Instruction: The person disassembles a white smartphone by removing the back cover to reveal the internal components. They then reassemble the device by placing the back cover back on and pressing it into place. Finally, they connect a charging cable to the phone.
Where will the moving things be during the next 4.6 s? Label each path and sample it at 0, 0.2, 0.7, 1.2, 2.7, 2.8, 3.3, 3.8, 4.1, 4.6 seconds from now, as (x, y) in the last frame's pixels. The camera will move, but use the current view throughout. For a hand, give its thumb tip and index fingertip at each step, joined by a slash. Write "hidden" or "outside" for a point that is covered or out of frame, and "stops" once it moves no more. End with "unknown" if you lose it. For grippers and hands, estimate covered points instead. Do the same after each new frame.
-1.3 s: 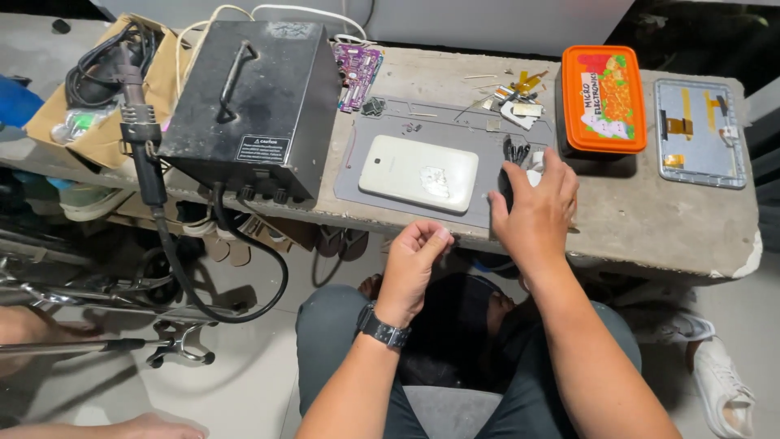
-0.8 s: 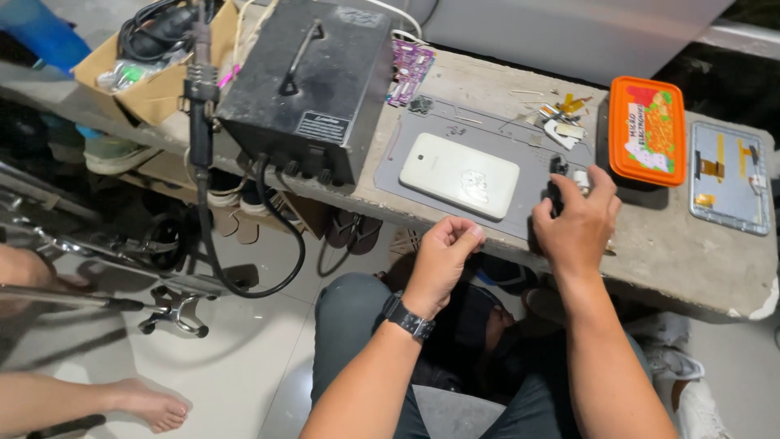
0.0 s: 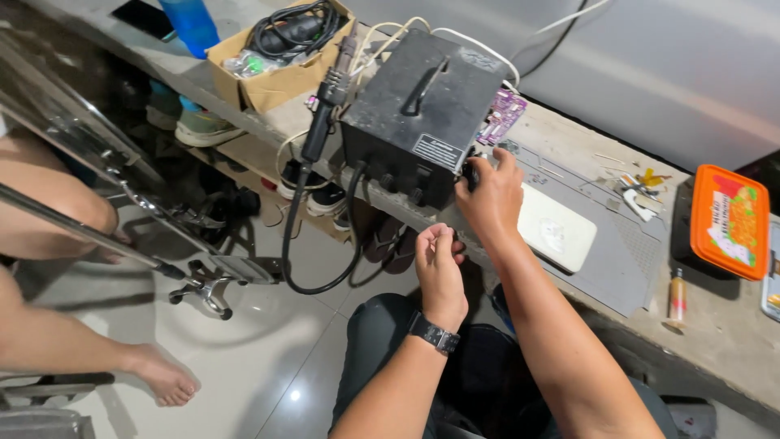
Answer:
dark power plug: hidden hidden hidden hidden (402, 48) (403, 50) (394, 36) (391, 28) (389, 22) (379, 24)
left hand: (446, 229)/(444, 228) (434, 231)/(431, 228) (472, 227)/(473, 225) (386, 163)/(391, 167) (407, 61)/(420, 48) (406, 60)/(411, 59) (379, 59)/(391, 62) (394, 65)/(398, 64) (393, 44)/(381, 56) (372, 52)/(383, 62)
right hand: (464, 185)/(470, 165) (469, 177)/(474, 165) (504, 150)/(501, 141) (492, 151)/(494, 139) (482, 133)/(481, 125) (484, 139)/(483, 132) (475, 148)/(473, 138) (480, 156)/(476, 151) (483, 159)/(479, 153) (484, 159)/(482, 148)

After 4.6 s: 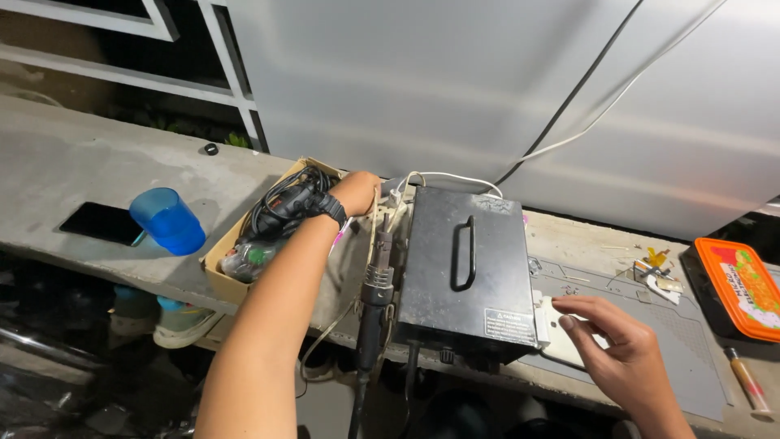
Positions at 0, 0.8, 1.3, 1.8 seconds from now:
left hand: (363, 198)/(376, 205) (336, 280)/(340, 281) outside (572, 363)/(609, 367)
right hand: (562, 322)/(553, 309) (624, 360)/(599, 371) outside/(597, 394) outside

